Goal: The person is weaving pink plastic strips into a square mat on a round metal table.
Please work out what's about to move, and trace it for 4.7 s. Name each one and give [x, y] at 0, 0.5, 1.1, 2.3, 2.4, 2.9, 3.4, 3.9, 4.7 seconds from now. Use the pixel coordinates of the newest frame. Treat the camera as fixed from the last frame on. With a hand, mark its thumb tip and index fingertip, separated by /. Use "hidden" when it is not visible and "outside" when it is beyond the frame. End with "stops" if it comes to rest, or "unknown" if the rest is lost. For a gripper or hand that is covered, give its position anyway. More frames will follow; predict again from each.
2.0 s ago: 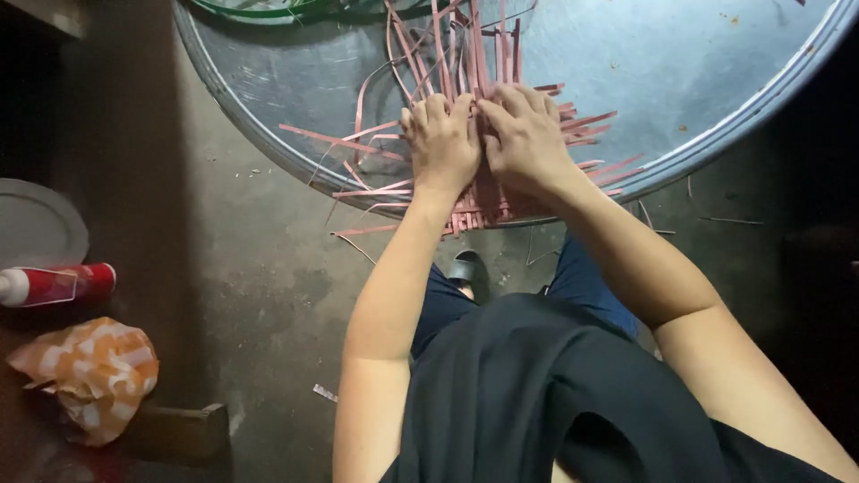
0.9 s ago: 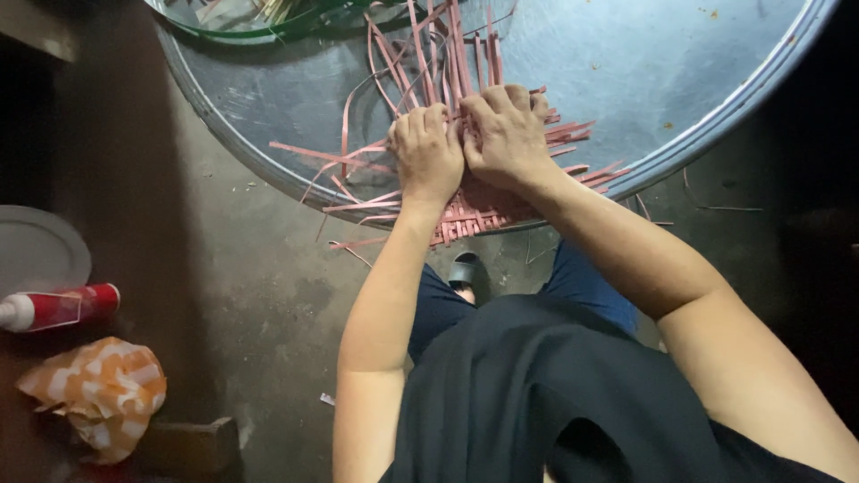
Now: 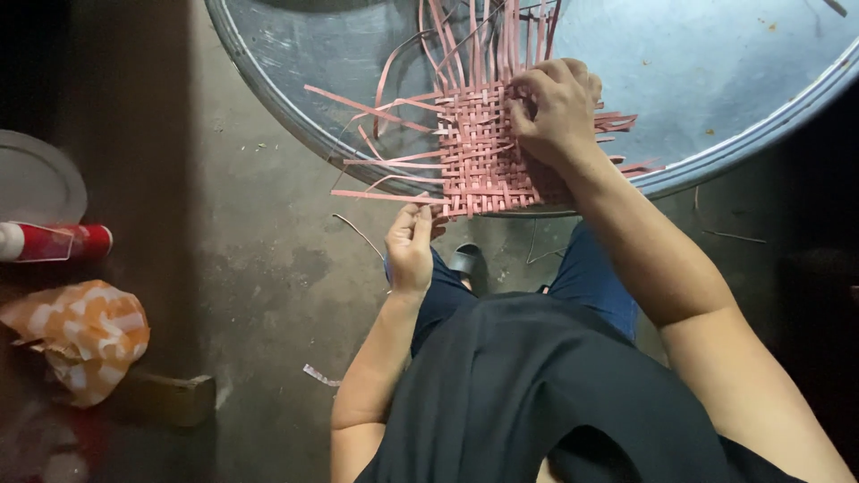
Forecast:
pink woven plastic mat: [494, 148] [492, 147] [374, 101] [463, 98] [463, 95] [463, 97] [457, 104] [455, 108] [479, 93]
left hand: [425, 210]/[435, 200] [471, 201]/[465, 185] [362, 169]/[342, 145] [464, 170]/[459, 159] [458, 162]/[456, 154] [454, 158]/[453, 150] [469, 176]/[464, 166] [481, 201]/[473, 175] [488, 164]/[488, 162]
right hand: [510, 102]/[512, 90] [513, 90]/[517, 80] [487, 142]/[479, 124] [498, 165]/[517, 175] [498, 173]/[526, 183] [496, 224]/[510, 219] [477, 181]/[479, 165] [491, 161]/[488, 150] [567, 165]/[559, 150]

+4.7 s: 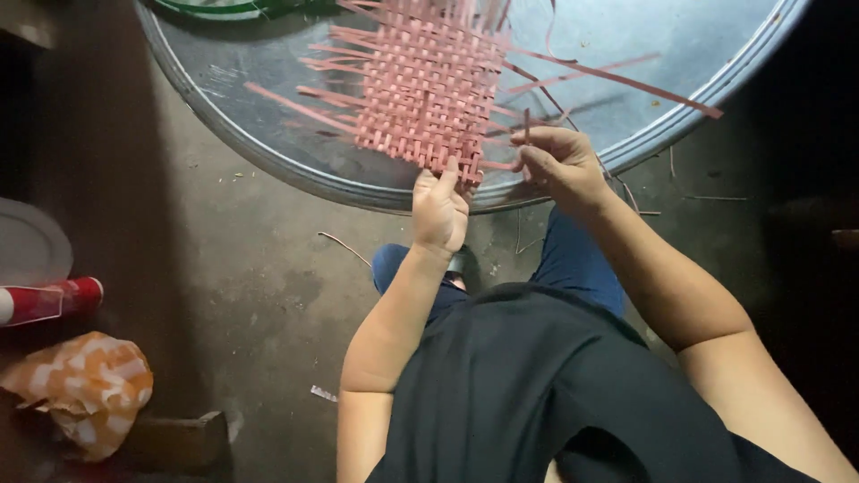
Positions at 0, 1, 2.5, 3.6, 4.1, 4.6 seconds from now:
pink woven plastic mat: [429, 94] [420, 85] [413, 80] [405, 83] stops
left hand: [450, 161]/[450, 159] [449, 166]/[441, 149] [436, 166]/[431, 148] [439, 166]/[427, 151] [436, 167]/[436, 150] [434, 168]/[437, 149]
right hand: [524, 151]/[514, 137] [492, 176]/[487, 167] [475, 165]/[480, 174] [473, 159]/[475, 160] [462, 161]/[466, 166] [462, 160]/[465, 167]

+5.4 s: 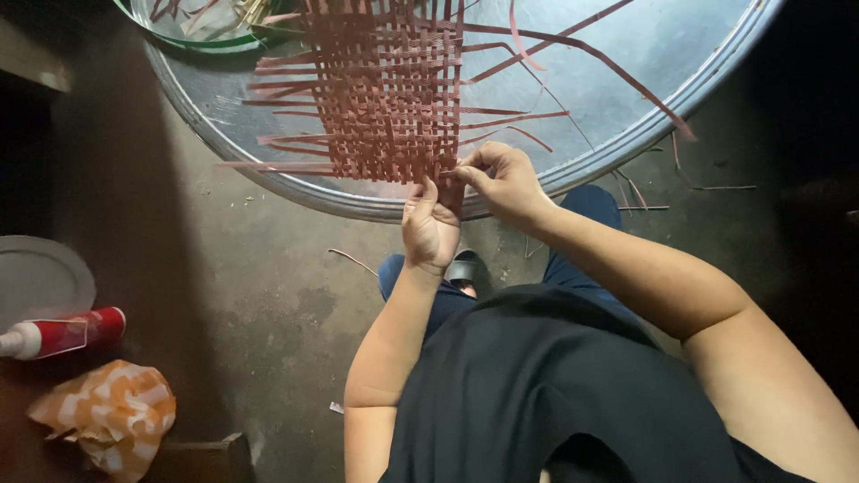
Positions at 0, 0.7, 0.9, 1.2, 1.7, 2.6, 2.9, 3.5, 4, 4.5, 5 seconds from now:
pink woven plastic mat: [391, 101] [385, 105] [392, 101] [404, 105] [401, 107] [412, 116] [410, 114] [411, 117] [402, 117] [413, 128] [412, 126]
left hand: [430, 174]/[434, 156] [429, 176]/[430, 158] [431, 179]/[429, 158] [437, 180]/[440, 168] [445, 169]/[459, 174] [415, 168]/[432, 173] [413, 172]/[431, 175] [404, 172]/[430, 176] [420, 173]/[434, 173] [429, 199]/[426, 199] [428, 192]/[427, 192]

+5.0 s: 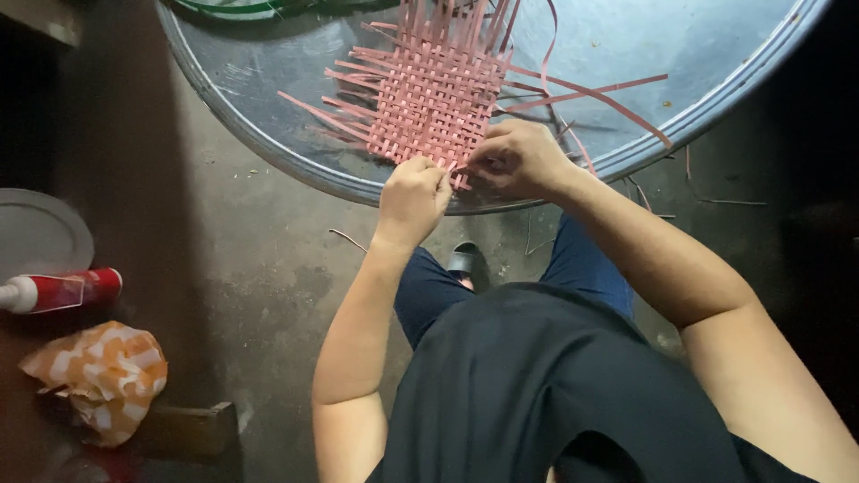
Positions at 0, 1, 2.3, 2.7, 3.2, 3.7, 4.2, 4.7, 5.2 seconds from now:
pink woven plastic mat: [435, 110] [440, 109] [442, 104] [442, 103] [451, 80] [454, 67] [422, 74] [404, 78] [404, 77]
left hand: [444, 179]/[444, 180] [450, 185]/[446, 184] [453, 182]/[456, 182] [446, 181]/[431, 167] [392, 153]/[408, 144] [445, 116]/[448, 128] [438, 134]/[426, 125] [434, 140]/[416, 127] [433, 145]/[414, 126]
right hand: [472, 174]/[475, 165] [471, 168]/[477, 177] [473, 170]/[479, 166] [471, 162]/[474, 158] [468, 152]/[471, 149] [482, 137]/[482, 133] [471, 140]/[490, 143] [469, 133]/[481, 137] [467, 141]/[479, 143]

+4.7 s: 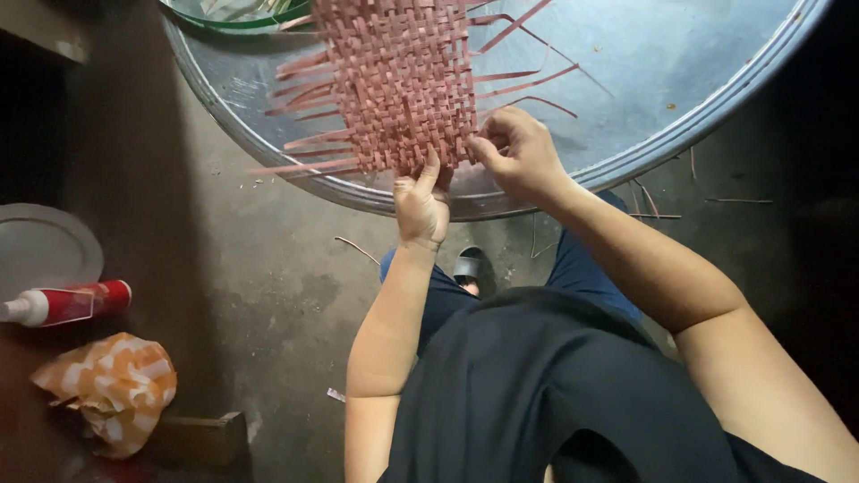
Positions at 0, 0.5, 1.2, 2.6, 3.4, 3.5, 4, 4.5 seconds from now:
left hand: [435, 146]/[416, 133] [434, 151]/[414, 133] [437, 153]/[419, 132] [444, 154]/[433, 141] [443, 160]/[426, 139] [445, 161]/[426, 141] [440, 167]/[428, 149] [432, 161]/[423, 146]
right hand: [469, 138]/[481, 142] [467, 146]/[479, 148] [459, 151]/[478, 141] [453, 155]/[482, 148] [477, 151]/[483, 152] [471, 154]/[479, 156] [471, 153]/[475, 143] [490, 163]/[492, 163]

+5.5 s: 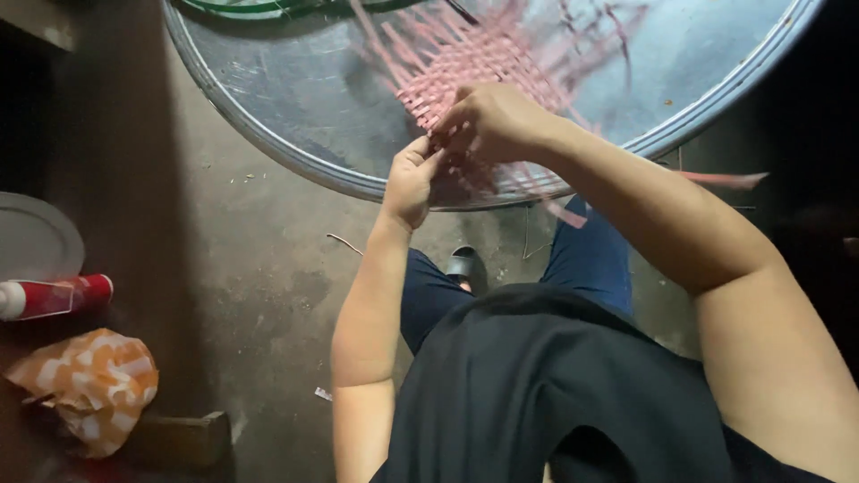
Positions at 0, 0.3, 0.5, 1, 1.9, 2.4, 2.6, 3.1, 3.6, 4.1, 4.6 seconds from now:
pink woven plastic mat: [483, 105] [501, 118] stops
left hand: [450, 148]/[456, 132] [459, 150]/[463, 130] [453, 151]/[433, 122] [487, 185]/[452, 152] [486, 178]/[467, 161] [490, 182]/[473, 171] [482, 182]/[472, 172] [478, 184]/[469, 181] [477, 186]/[470, 180] [478, 186]/[468, 179] [437, 140]/[435, 130]
right hand: [461, 147]/[434, 137] [463, 139]/[450, 135] [472, 131]/[460, 131] [467, 127]/[464, 121] [458, 108]/[457, 108] [456, 129]/[454, 125] [459, 124]/[449, 120] [448, 112]/[450, 116] [450, 121]/[452, 123] [450, 118]/[454, 119] [457, 108]/[454, 112]

